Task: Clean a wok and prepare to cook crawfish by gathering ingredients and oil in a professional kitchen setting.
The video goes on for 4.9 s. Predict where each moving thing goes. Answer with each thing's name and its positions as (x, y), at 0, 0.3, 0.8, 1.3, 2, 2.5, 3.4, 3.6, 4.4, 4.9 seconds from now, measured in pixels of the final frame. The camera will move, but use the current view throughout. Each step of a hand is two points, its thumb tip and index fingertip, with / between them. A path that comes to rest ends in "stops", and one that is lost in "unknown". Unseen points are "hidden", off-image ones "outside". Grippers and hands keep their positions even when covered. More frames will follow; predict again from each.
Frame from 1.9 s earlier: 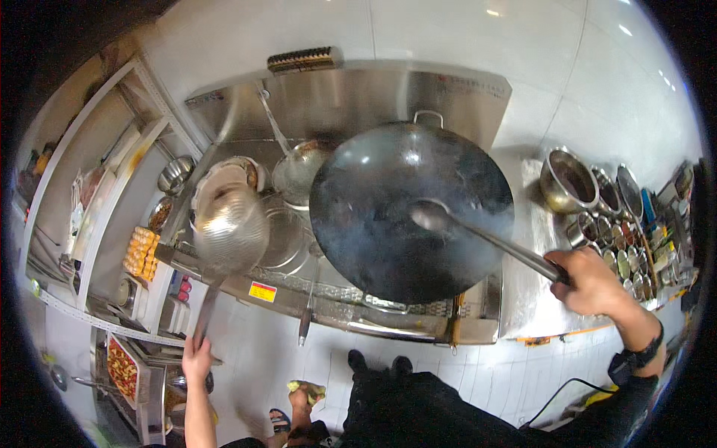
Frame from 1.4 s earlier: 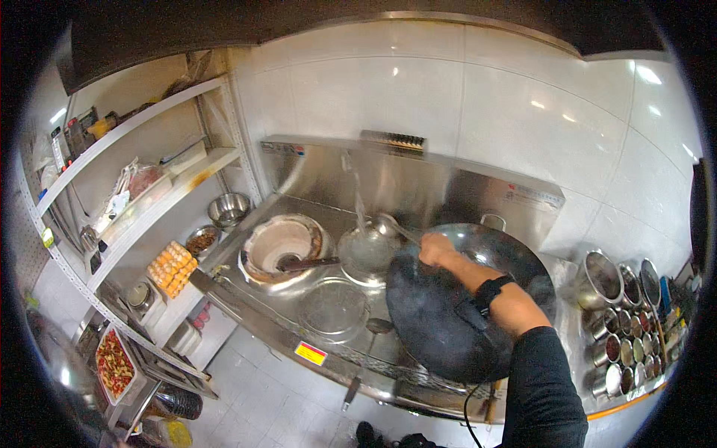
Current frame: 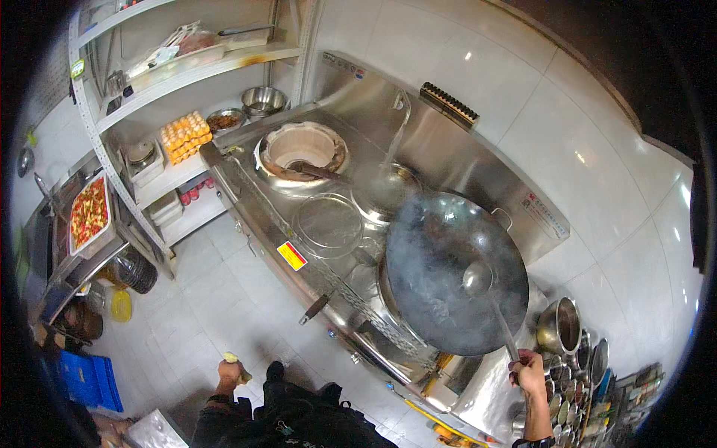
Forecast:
long steel ladle: (496, 314) (457, 267) (351, 315) (340, 291) (356, 281) stops
yellow cloth: (236, 366) (232, 355) (194, 385) (200, 361) (215, 400) (173, 343) (37, 220) (45, 230) (27, 223) (56, 171)
left hand: (241, 364)/(240, 365) (235, 353)/(234, 353) (199, 390)/(194, 382) (217, 364)/(216, 363) (220, 400)/(216, 401) (178, 344)/(176, 344) (34, 216)/(35, 217) (42, 226)/(43, 227) (28, 219)/(28, 220) (53, 170)/(56, 171)
right hand: (513, 365)/(513, 359) (461, 347)/(473, 323) (358, 328)/(371, 314) (359, 341)/(360, 336) (442, 374)/(447, 377) (350, 312)/(358, 313) (222, 209)/(229, 208) (214, 210)/(222, 209) (212, 218)/(221, 216) (312, 373)/(327, 378)

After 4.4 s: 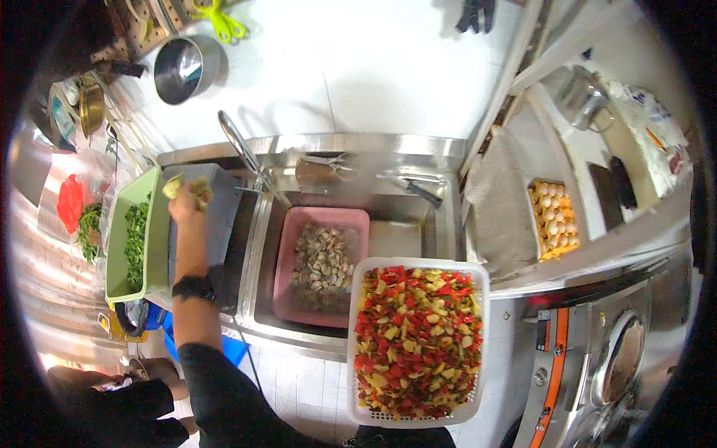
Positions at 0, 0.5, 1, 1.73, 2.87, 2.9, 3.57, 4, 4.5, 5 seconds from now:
yellow cloth: (187, 190) (397, 315) (574, 443) hidden outside outside outside outside outside hidden
left hand: (191, 183)/(191, 181) (396, 324)/(395, 300) (577, 444)/(578, 435) unknown
right hand: (552, 417)/(558, 417) outside unknown

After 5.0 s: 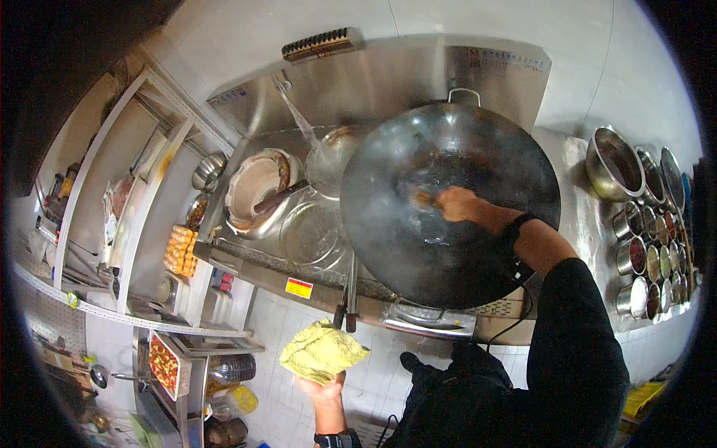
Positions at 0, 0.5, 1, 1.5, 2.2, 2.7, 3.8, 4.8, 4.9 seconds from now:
yellow cloth: (323, 351) (333, 365) (362, 348) (427, 313) (438, 314) (425, 305) (437, 305) (416, 307) (416, 309)
bamboo wok brush: (429, 199) (498, 210) (411, 262) (450, 212) (479, 198) (486, 243) (383, 180) (438, 207) (439, 211)
large black wok: (450, 205) (450, 205) (450, 205) (450, 204) (432, 210) (435, 202) stops
left hand: (291, 354)/(309, 333) (309, 372)/(322, 354) (335, 349)/(353, 333) (416, 302)/(422, 305) (438, 303)/(446, 318) (425, 296)/(431, 305) (429, 295)/(441, 303) (418, 301)/(427, 305) (419, 300)/(428, 305)
right hand: (451, 209)/(448, 203) (515, 216)/(508, 212) (451, 260)/(432, 251) (471, 218)/(468, 214) (505, 203)/(504, 195) (514, 244)/(505, 238) (401, 192)/(397, 189) (461, 216)/(460, 210) (462, 221)/(461, 216)

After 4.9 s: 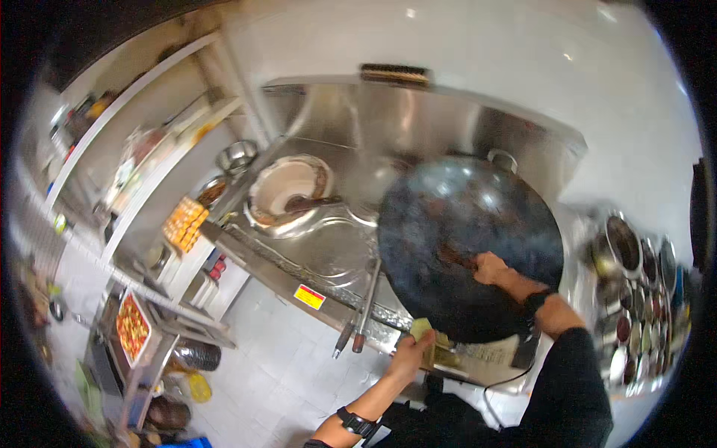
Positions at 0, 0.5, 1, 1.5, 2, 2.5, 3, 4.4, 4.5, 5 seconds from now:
yellow cloth: (425, 340) (423, 351) (366, 345) (268, 211) (282, 242) (374, 363) (432, 351) (371, 363) (374, 360) (405, 326)
bamboo wok brush: (458, 258) (483, 211) (463, 309) (469, 252) (498, 272) (389, 236) (411, 215) (490, 254) (467, 243) (538, 312)
left hand: (430, 332)/(435, 339) (418, 337)/(425, 343) (363, 331)/(369, 338) (273, 208)/(270, 210) (279, 230)/(281, 232) (352, 355)/(368, 353) (429, 340)/(435, 344) (359, 370)/(363, 354) (367, 365)/(372, 352) (403, 323)/(407, 312)
right hand: (477, 271)/(477, 267) (500, 232)/(497, 221) (496, 302)/(485, 299) (485, 272)/(483, 261) (519, 293)/(518, 283) (408, 259)/(406, 248) (419, 233)/(419, 232) (508, 267)/(507, 260) (482, 258)/(481, 253) (570, 325)/(558, 315)

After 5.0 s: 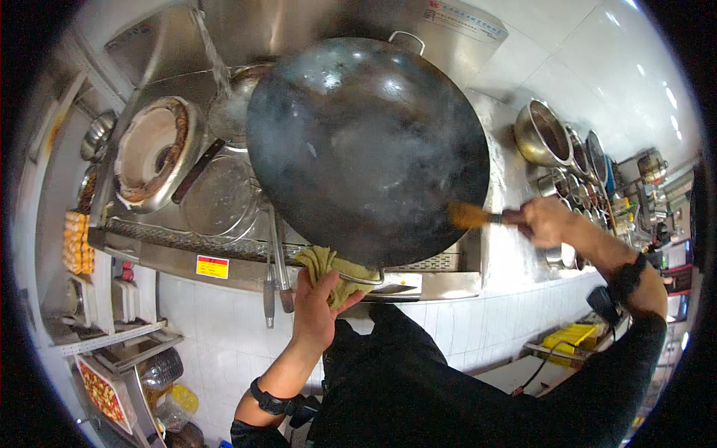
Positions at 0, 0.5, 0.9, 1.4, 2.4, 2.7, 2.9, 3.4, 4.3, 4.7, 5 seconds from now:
yellow cloth: (334, 274) (339, 271) (339, 271) (338, 270) (331, 261) (307, 267) (327, 271) (348, 275) (348, 285) (345, 272) (342, 271)
bamboo wok brush: (482, 216) (379, 192) (476, 206) (376, 173) (409, 215) (408, 129) (368, 148) (439, 167) (377, 84) (450, 189) (392, 167)
large black wok: (367, 152) (367, 151) (364, 154) (369, 153) (348, 139) (345, 149) (353, 149) (357, 150) stops
left hand: (331, 274)/(329, 255) (334, 272)/(338, 264) (357, 286)/(338, 262) (342, 264)/(338, 259) (335, 257)/(332, 259) (316, 265)/(315, 266) (334, 270)/(336, 273) (355, 271)/(358, 273) (357, 278)/(357, 280) (355, 266)/(359, 269) (351, 266)/(358, 269)
right hand: (524, 228)/(506, 217) (389, 195)/(386, 190) (518, 227)/(514, 220) (393, 189)/(391, 184) (447, 229)/(431, 212) (426, 144)/(424, 136) (386, 163)/(387, 156) (456, 177)/(454, 169) (409, 116)/(400, 95) (467, 199)/(462, 189) (399, 171)/(399, 168)

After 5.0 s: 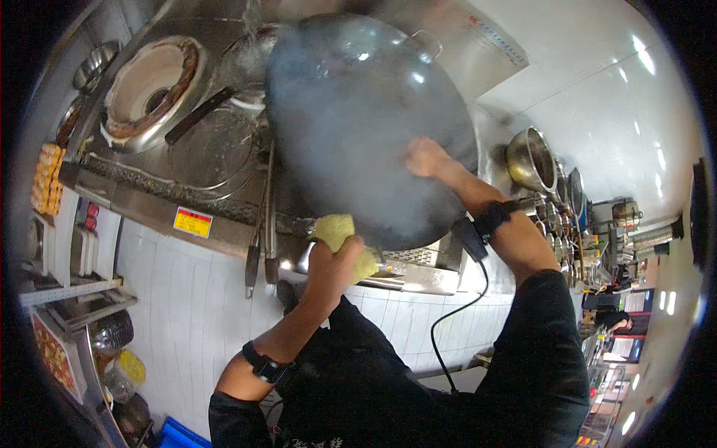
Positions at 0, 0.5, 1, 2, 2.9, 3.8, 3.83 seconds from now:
yellow cloth: (344, 243) (335, 234) (320, 251) (351, 258) (345, 260) (342, 255) (348, 252)
bamboo wok brush: (401, 155) (418, 233) (451, 99) (362, 148) (359, 189) (393, 177) (401, 181)
large black wok: (371, 132) (372, 137) (378, 129) (377, 134) (379, 137) (384, 140) (389, 139)
left hand: (357, 239)/(360, 244) (347, 231)/(345, 233) (330, 245)/(323, 238) (364, 254)/(361, 249) (354, 252)/(353, 251) (351, 243)/(350, 237) (353, 242)/(352, 237)
right hand: (408, 160)/(407, 157) (431, 245)/(424, 228) (471, 120)/(472, 116) (385, 169)/(384, 166) (376, 210)/(372, 204) (413, 188)/(404, 179) (420, 189)/(410, 179)

